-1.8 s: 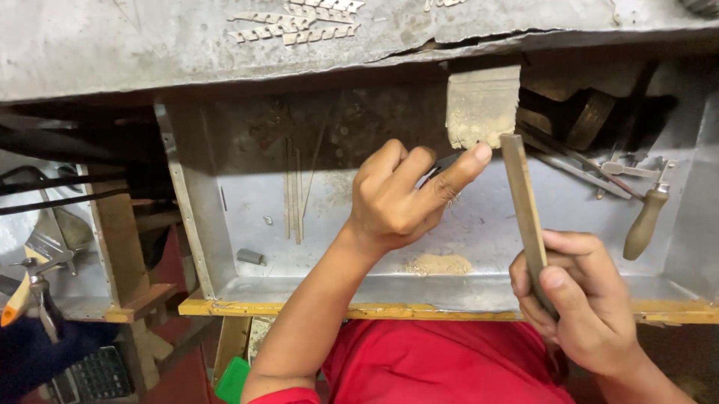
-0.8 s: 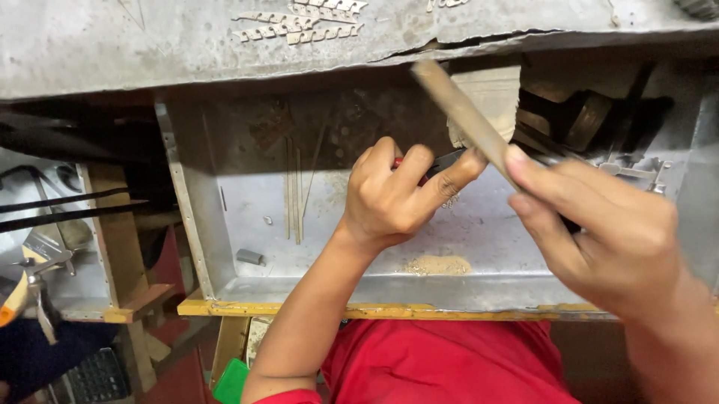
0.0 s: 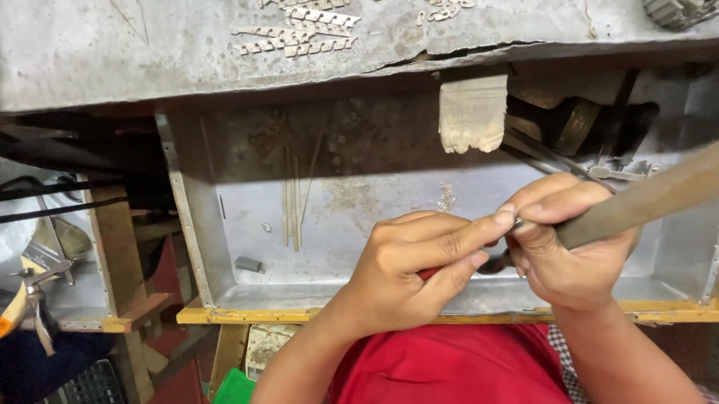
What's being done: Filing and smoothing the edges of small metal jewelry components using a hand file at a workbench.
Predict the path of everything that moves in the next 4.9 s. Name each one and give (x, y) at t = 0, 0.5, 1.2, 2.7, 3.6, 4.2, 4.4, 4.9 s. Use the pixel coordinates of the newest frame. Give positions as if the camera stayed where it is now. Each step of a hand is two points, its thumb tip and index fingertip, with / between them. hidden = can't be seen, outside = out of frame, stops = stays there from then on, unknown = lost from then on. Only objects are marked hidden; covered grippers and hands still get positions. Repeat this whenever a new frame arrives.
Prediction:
long flat hand file: (629, 210) (636, 235) (622, 230) (613, 216) (522, 249) (509, 181) (541, 255) (541, 190)
red-handled pliers: (455, 260) (452, 265) (446, 267) (450, 269) (430, 177) (426, 167) stops
small metal jewelry piece: (517, 221) (516, 234) (516, 237) (514, 247) hidden hidden hidden hidden
left hand: (483, 252)/(503, 222) (479, 266)/(494, 233) (471, 267)/(489, 237) (473, 271)/(491, 241) (454, 171)/(472, 160) (448, 162)/(469, 159) (453, 164)/(474, 163) (449, 157)/(469, 161)
right hand: (521, 225)/(535, 219) (520, 245)/(533, 237) (517, 245)/(534, 237) (515, 243)/(513, 239) (547, 280)/(530, 243) (524, 219)/(526, 180) (566, 292)/(555, 247) (560, 232)/(553, 190)

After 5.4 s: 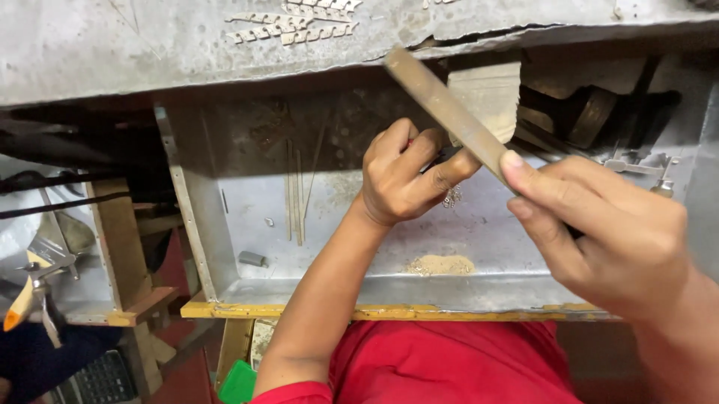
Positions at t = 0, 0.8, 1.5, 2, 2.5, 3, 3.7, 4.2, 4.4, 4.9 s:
long flat hand file: (494, 157) (561, 191) (562, 213) (517, 171) (482, 163) (525, 194) (499, 169) (528, 216) (486, 171) (504, 173)
left hand: (446, 152)/(483, 149) (450, 157)/(485, 149) (455, 148)/(488, 149) (456, 152)/(486, 144) (455, 155)/(473, 159) (464, 159)/(487, 152) (462, 157)/(484, 154) (465, 159)/(487, 157) (461, 162)/(476, 158) (457, 160)/(485, 155)
right hand: (518, 201)/(510, 163) (573, 233)/(576, 195) (578, 249)/(566, 211) (542, 225)/(543, 191) (507, 211)/(501, 174) (540, 234)/(543, 200) (515, 216)/(513, 179) (541, 252)/(544, 215) (511, 219)/(508, 181) (522, 216)/(520, 185)

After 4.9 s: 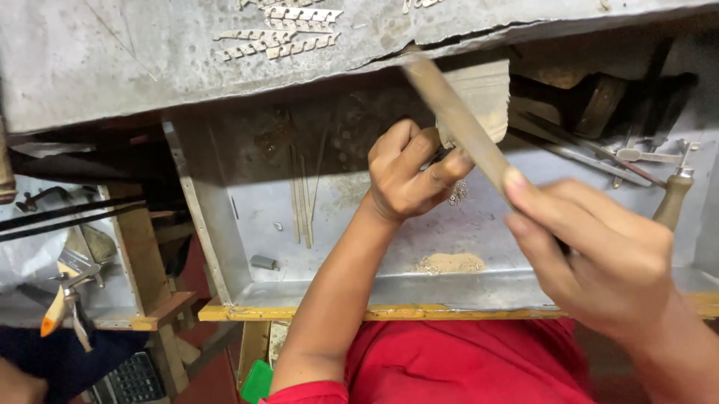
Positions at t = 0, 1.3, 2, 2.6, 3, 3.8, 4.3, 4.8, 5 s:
long flat hand file: (494, 168) (636, 162) (612, 158) (542, 224) (555, 190) (559, 244) (584, 219) (587, 149) (634, 165)
red-handled pliers: (434, 160) (458, 261) (448, 247) (431, 169) (431, 166) (432, 163) (431, 169) (424, 184) (451, 239)
small metal jewelry piece: hidden (538, 231) (522, 204) (492, 144) (490, 143) (493, 142) (488, 143) (482, 143) (515, 199)
left hand: (447, 157)/(475, 151) (492, 274)/(510, 231) (473, 232)/(503, 208) (442, 159)/(485, 149) (437, 158)/(486, 148) (459, 145)/(490, 148) (458, 145)/(488, 151) (433, 172)/(476, 155) (473, 231)/(492, 206)
right hand: (515, 211)/(511, 180) (548, 236)/(534, 217) (549, 239)/(540, 169) (567, 263)/(555, 219) (589, 245)/(574, 192) (583, 284)/(570, 234) (608, 262)/(595, 211) (520, 211)/(548, 130) (534, 207)/(540, 181)

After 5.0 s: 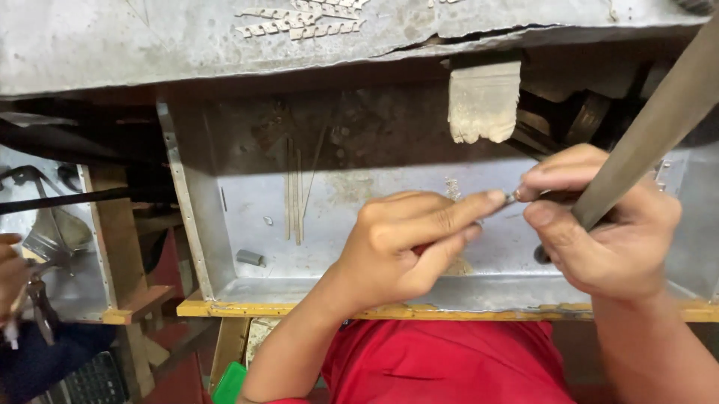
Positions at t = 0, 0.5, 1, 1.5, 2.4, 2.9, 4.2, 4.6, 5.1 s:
long flat hand file: (624, 168) (634, 203) (624, 197) (616, 199) (569, 199) (537, 247) (551, 244) (493, 156) (546, 213)
red-handled pliers: (452, 231) (460, 253) (456, 255) (450, 260) (441, 174) (442, 160) (443, 155) (440, 153) (446, 155)
small metal jewelry piece: (513, 196) (528, 219) (527, 227) (522, 237) (499, 147) (492, 150) (494, 151) hidden hidden
left hand: (473, 225)/(495, 200) (493, 254)/(510, 220) (486, 263)/(501, 222) (482, 265)/(497, 232) (458, 169)/(486, 154) (464, 157)/(484, 154) (459, 144)/(483, 155) stops
right hand: (530, 205)/(535, 182) (534, 220)/(545, 209) (540, 225)/(531, 215) (528, 234)/(517, 228) (575, 260)/(588, 186) (563, 283)/(547, 243) (581, 286)/(566, 237) (526, 193)/(508, 157) (577, 267)/(560, 212)

